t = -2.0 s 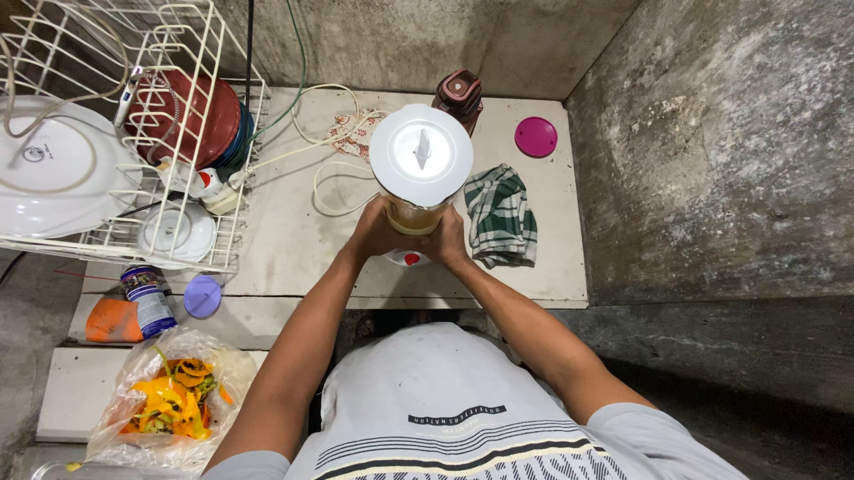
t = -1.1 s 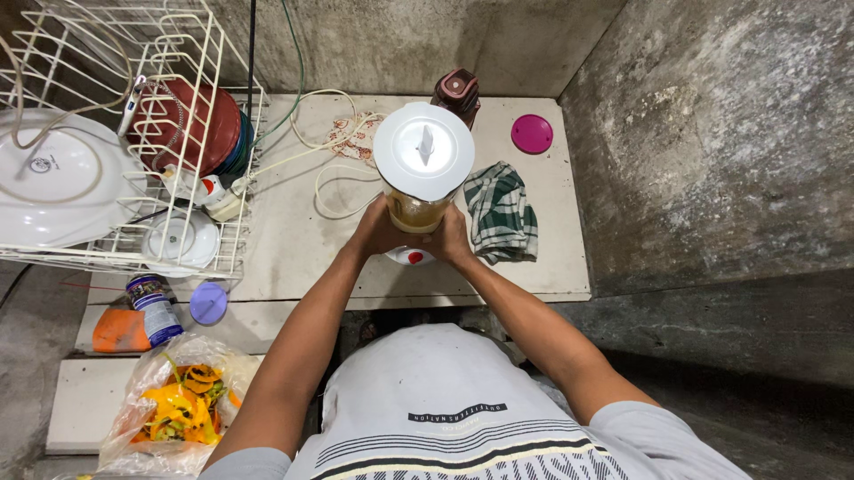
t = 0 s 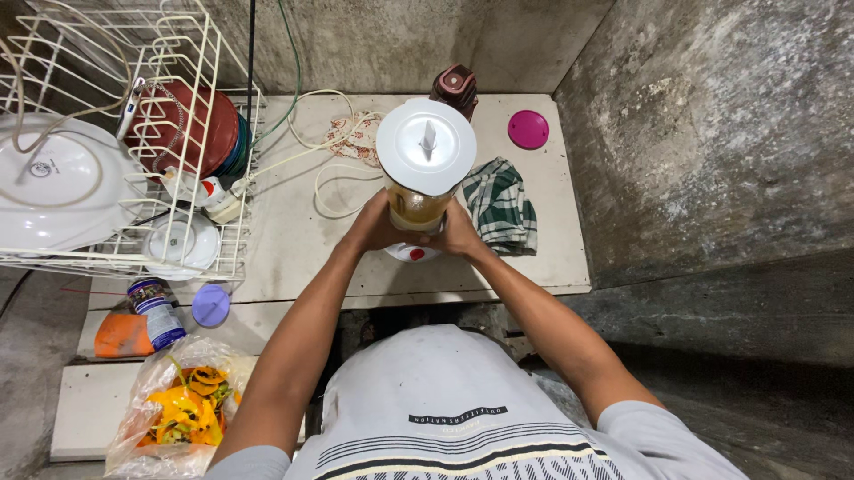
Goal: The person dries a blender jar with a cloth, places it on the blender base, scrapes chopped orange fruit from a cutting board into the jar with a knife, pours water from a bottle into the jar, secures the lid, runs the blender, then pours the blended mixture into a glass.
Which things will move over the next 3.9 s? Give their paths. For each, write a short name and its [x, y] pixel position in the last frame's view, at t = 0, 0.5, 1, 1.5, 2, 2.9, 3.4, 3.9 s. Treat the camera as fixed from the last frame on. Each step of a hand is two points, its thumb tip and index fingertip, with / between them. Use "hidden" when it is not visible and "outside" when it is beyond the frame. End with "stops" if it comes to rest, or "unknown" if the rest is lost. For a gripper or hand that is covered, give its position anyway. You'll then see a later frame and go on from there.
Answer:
left hand: [425, 244]/[423, 196] [428, 235]/[410, 188] [427, 239]/[411, 188] [430, 236]/[411, 179] [431, 236]/[410, 177] [426, 206]/[394, 112] stops
right hand: [415, 241]/[428, 196] [419, 237]/[427, 196] [420, 239]/[425, 197] [422, 238]/[430, 193] [464, 148]/[456, 126] [415, 140]/[402, 125] [426, 150]/[418, 137] [425, 135]/[420, 120]

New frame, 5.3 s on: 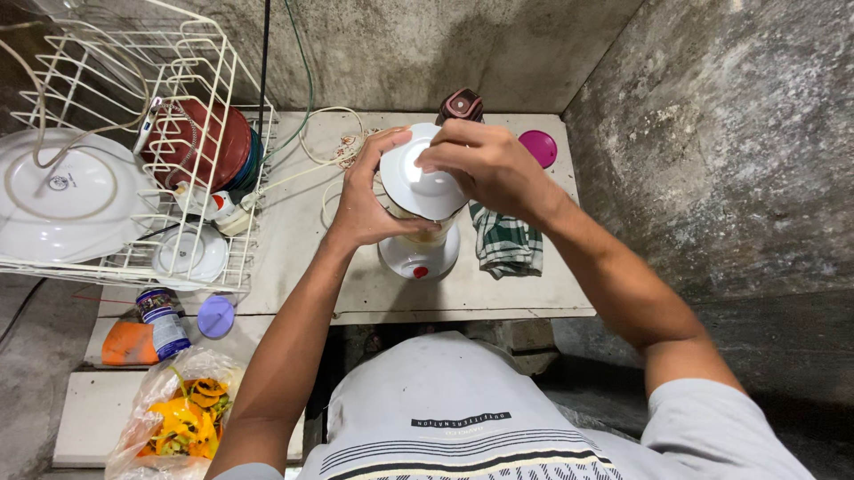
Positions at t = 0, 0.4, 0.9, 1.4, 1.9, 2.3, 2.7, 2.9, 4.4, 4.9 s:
left hand: [436, 228]/[408, 135] [435, 229]/[408, 137] [436, 232]/[408, 138] [435, 232]/[408, 140] [433, 230]/[407, 138] [435, 230]/[409, 138] [434, 229]/[410, 137] [433, 230]/[410, 136] [415, 213]/[411, 145] [412, 210]/[416, 140]
right hand: [437, 167]/[425, 161] [436, 149]/[427, 140] [437, 177]/[428, 166] [433, 149]/[425, 140] [442, 176]/[435, 166] [428, 152]/[420, 146] [450, 158]/[445, 151] [438, 178]/[435, 165] [435, 157]/[421, 151] [456, 181]/[438, 167]

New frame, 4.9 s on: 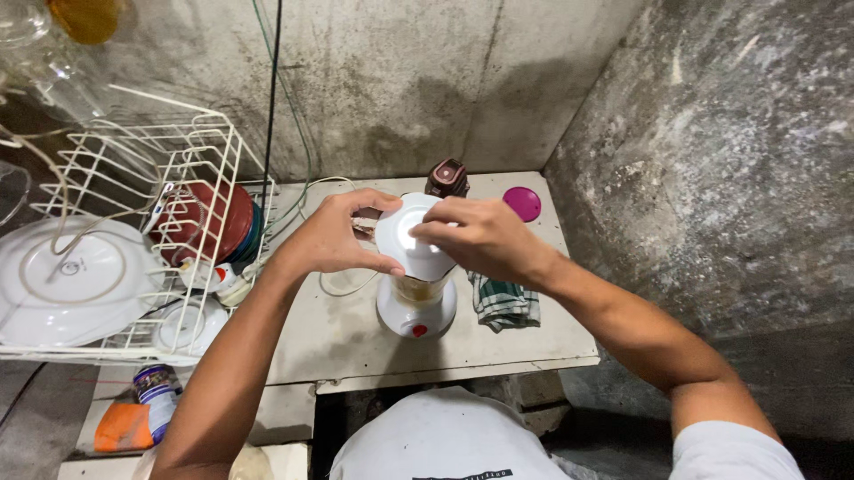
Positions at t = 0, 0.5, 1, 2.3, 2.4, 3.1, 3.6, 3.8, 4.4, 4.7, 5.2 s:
left hand: [398, 274]/[399, 210] [397, 282]/[397, 215] [394, 283]/[393, 217] [393, 263]/[401, 211] [392, 265]/[400, 213] [374, 261]/[384, 211] [374, 268]/[382, 217] [373, 271]/[381, 219] stops
right hand: [436, 246]/[419, 234] [420, 228]/[411, 222] [423, 252]/[416, 238] [425, 228]/[412, 219] [429, 227]/[417, 220] [406, 234]/[401, 227] [425, 242]/[422, 231] [416, 247]/[411, 238] [411, 237]/[412, 230] [402, 251]/[389, 239] [427, 249]/[418, 235]

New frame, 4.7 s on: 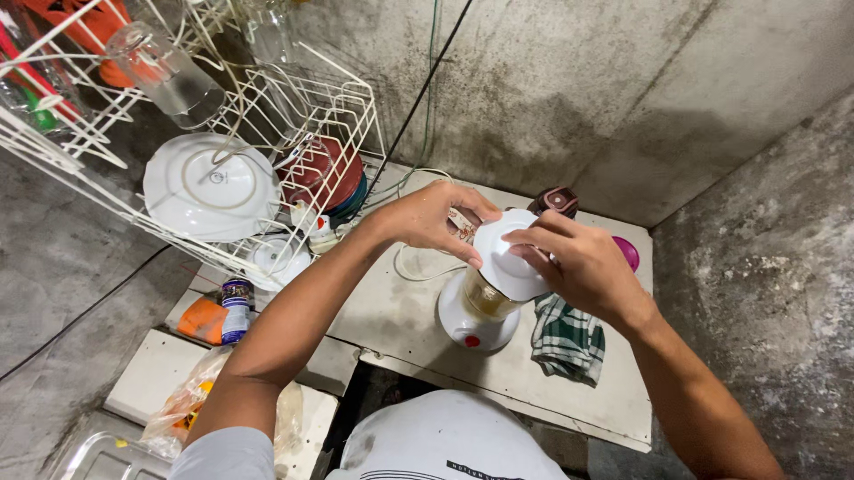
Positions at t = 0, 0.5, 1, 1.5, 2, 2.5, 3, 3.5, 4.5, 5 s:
left hand: [475, 266]/[496, 221] [477, 267]/[497, 221] [482, 269]/[501, 223] [485, 266]/[506, 221] [488, 265]/[506, 221] [486, 266]/[504, 222] [487, 269]/[508, 222] [488, 325]/[497, 261] [492, 324]/[500, 273] [490, 323]/[502, 274]
right hand: [518, 256]/[510, 240] [541, 262]/[540, 246] [524, 244]/[525, 234] [545, 260]/[547, 247] [537, 238]/[536, 228] [547, 259]/[547, 249] [544, 235]/[548, 221] [491, 338]/[490, 341] [471, 337]/[477, 355] [475, 338]/[485, 345]

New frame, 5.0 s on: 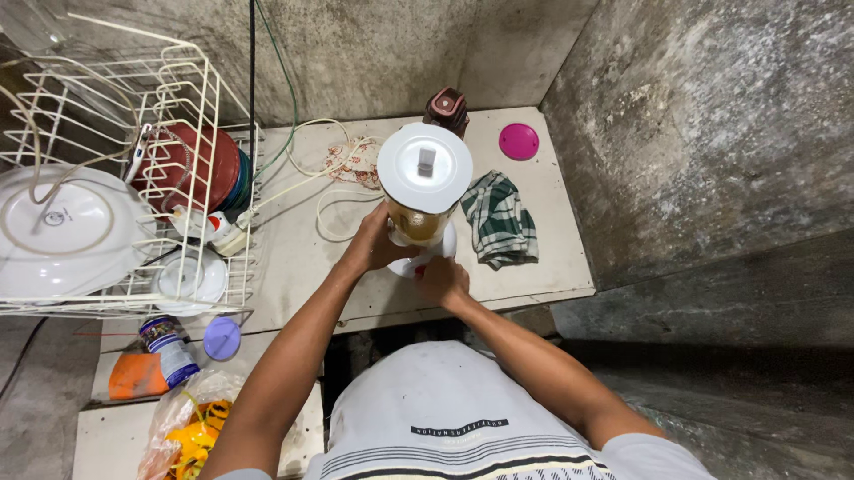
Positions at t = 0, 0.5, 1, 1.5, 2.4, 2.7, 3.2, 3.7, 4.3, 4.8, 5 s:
clear blender jar: [419, 221] [419, 221] [419, 221] [419, 221] [419, 221] [440, 216] [443, 206] [426, 213] [283, 383] outside outside
white blender lid with knob: [424, 167] [424, 167] [424, 167] [424, 167] [424, 167] [424, 167] [431, 166] [401, 164] [265, 353] outside outside
left hand: [420, 252]/[412, 202] [422, 256]/[413, 203] [422, 257]/[412, 197] [420, 257]/[412, 198] [433, 240]/[399, 158] [460, 227]/[390, 142] [471, 203]/[396, 142] [452, 212]/[366, 136] [326, 392]/[197, 350] outside outside
right hand: [418, 273]/[431, 275] [420, 273]/[433, 279] [419, 277]/[433, 281] [419, 278]/[428, 280] [491, 162]/[485, 146] [452, 180]/[439, 135] [452, 220]/[417, 138] [429, 229]/[389, 129] [267, 392]/[236, 363] outside outside

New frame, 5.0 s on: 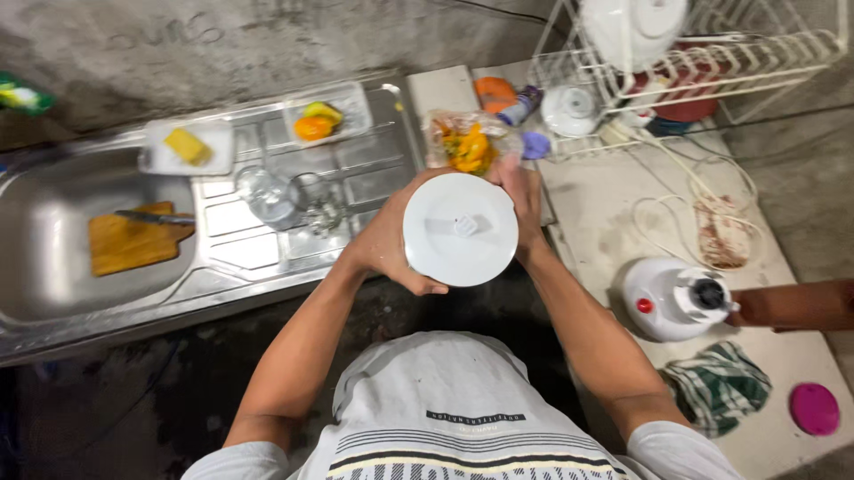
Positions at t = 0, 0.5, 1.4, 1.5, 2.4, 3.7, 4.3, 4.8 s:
clear blender jar: [456, 237] [370, 194] [343, 175] [338, 174] [295, 154] stops
white blender lid with knob: [460, 229] [384, 155] [334, 133] [327, 134] [312, 118] stops
small clear grinder cup with white base: [267, 193] [267, 193] [231, 200] [216, 201] [144, 191] [198, 212] [241, 216] [232, 209]
clear glass mug: [319, 201] [319, 201] [319, 201] [319, 201] [266, 183] [126, 125] stops
left hand: [440, 289]/[463, 180] [232, 199]/[208, 140] [221, 194]/[184, 160] [204, 191]/[166, 157] [80, 179]/[50, 136] [103, 201]/[79, 152] [134, 188]/[155, 187] [150, 174]/[202, 196]
right hand: [510, 162]/[501, 199] [413, 116]/[408, 142] [368, 105]/[365, 130] [361, 105]/[364, 133] [187, 180]/[235, 157] [171, 181]/[174, 185] [159, 191]/[203, 176] [147, 236]/[114, 159]

